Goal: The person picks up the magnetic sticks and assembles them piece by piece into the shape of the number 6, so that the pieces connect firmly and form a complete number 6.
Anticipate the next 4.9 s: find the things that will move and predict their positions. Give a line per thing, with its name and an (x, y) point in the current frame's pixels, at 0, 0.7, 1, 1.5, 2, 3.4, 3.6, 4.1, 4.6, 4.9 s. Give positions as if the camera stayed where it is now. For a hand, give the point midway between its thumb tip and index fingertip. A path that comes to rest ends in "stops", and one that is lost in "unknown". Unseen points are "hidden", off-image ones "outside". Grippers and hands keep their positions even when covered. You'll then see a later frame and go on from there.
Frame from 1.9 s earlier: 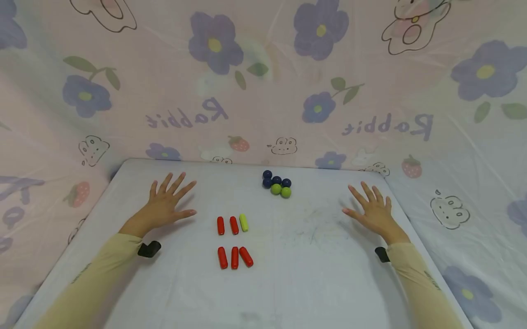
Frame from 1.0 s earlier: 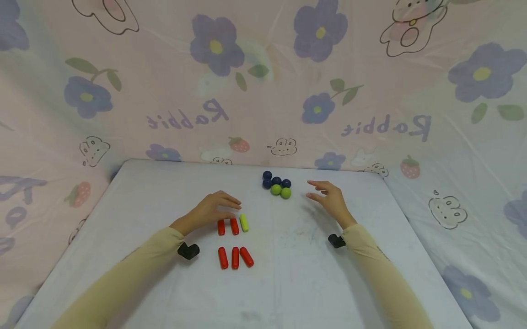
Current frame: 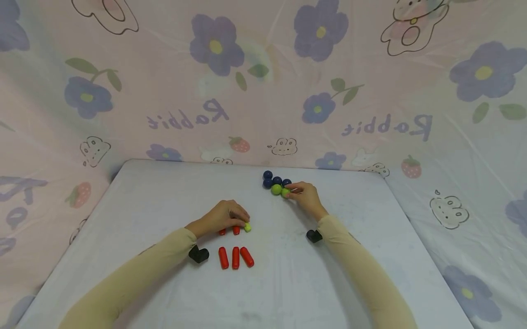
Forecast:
lime green magnetic stick: (246, 225) (247, 225) (247, 225) (247, 225) (247, 225) (247, 225) (247, 224) (253, 219) (276, 209) (283, 210)
lime green magnetic ball: (286, 193) (287, 194) (291, 199) (294, 208) (297, 211) stops
left hand: (250, 226) (250, 225) (250, 225) (249, 225) (249, 224) (249, 225) (249, 226) (257, 220) (278, 210) (286, 211)
right hand: (288, 192) (289, 193) (292, 197) (296, 206) (299, 209) stops

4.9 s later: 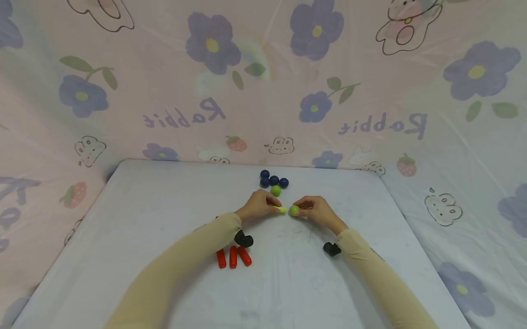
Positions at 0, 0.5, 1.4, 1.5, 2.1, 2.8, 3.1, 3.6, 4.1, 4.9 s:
lime green magnetic ball: (276, 190) (276, 190) (276, 190) (276, 190) (276, 190) (276, 189) (273, 192) (265, 200) (265, 204) (268, 208)
left hand: (283, 210) (286, 210) (279, 190) (279, 189) (279, 190) (278, 191) (275, 194) (268, 201) (270, 206) (273, 209)

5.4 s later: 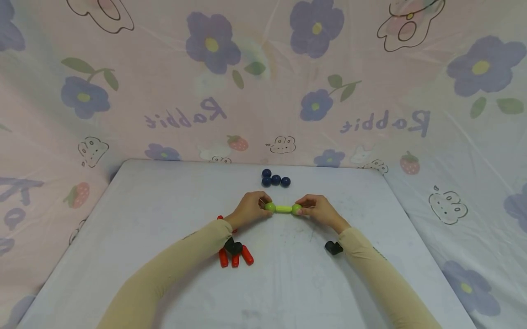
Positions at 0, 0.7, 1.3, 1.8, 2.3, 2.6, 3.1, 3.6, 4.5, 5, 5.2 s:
red magnetic stick: (234, 227) (234, 227) (234, 227) (233, 223) (234, 222) (235, 221) (238, 219) (247, 216) (266, 223) stops
left hand: (274, 209) (267, 205) (237, 217) (235, 222) (238, 222) (239, 219) (242, 217) (251, 213) (268, 221) (271, 222) (272, 221)

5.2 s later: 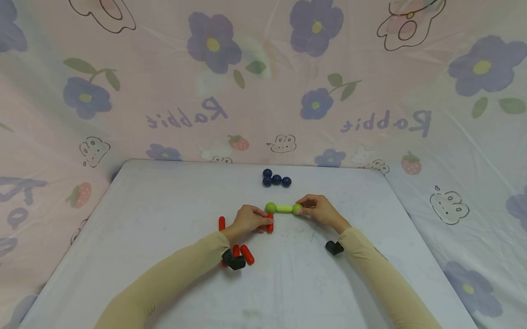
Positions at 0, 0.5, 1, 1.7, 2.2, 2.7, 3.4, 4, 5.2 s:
right hand: (299, 209) (300, 209) (299, 209) (300, 209) (300, 206) (297, 183) (289, 179) (288, 181) (295, 185)

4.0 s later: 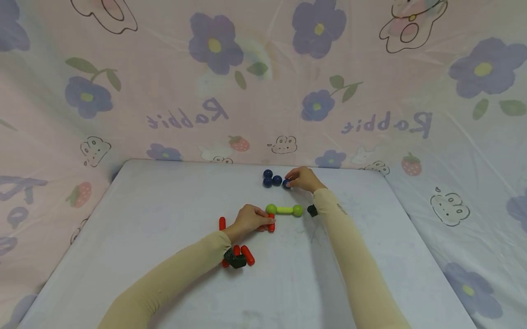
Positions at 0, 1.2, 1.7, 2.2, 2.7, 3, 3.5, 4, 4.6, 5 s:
dark blue magnetic ball: (287, 184) (292, 187) (291, 199) (283, 219) (276, 235) stops
right hand: (289, 182) (295, 186) (293, 199) (285, 220) (278, 235) stops

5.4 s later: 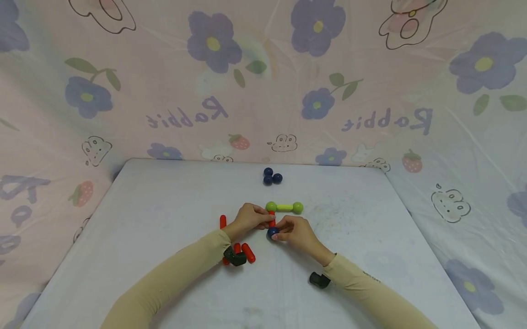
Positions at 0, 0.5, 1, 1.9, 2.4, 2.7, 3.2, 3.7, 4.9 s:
red magnetic stick: (223, 221) (223, 221) (223, 221) (229, 222) (258, 240) (272, 253) stops
left hand: (275, 219) (274, 219) (236, 212) (233, 221) (262, 238) (276, 252) stops

